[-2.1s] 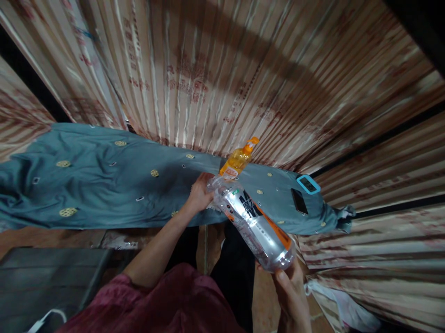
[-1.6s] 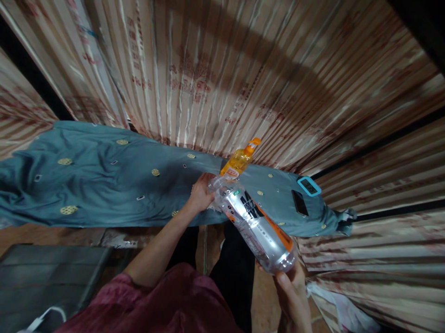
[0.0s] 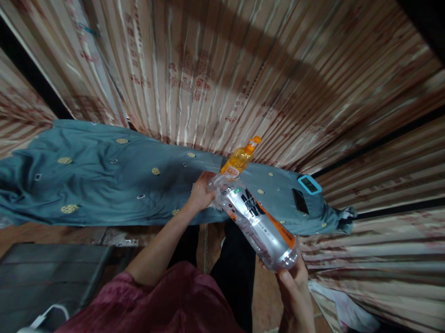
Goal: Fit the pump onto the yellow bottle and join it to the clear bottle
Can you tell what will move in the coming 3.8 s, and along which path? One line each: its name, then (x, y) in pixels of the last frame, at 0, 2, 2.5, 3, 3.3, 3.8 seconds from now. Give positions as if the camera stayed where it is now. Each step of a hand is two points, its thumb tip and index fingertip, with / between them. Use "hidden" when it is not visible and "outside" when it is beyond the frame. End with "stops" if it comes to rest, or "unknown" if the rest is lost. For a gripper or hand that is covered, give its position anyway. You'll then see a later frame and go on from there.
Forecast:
right hand: (274, 260)/(281, 230) (277, 264)/(278, 236) (276, 264)/(275, 239) stops

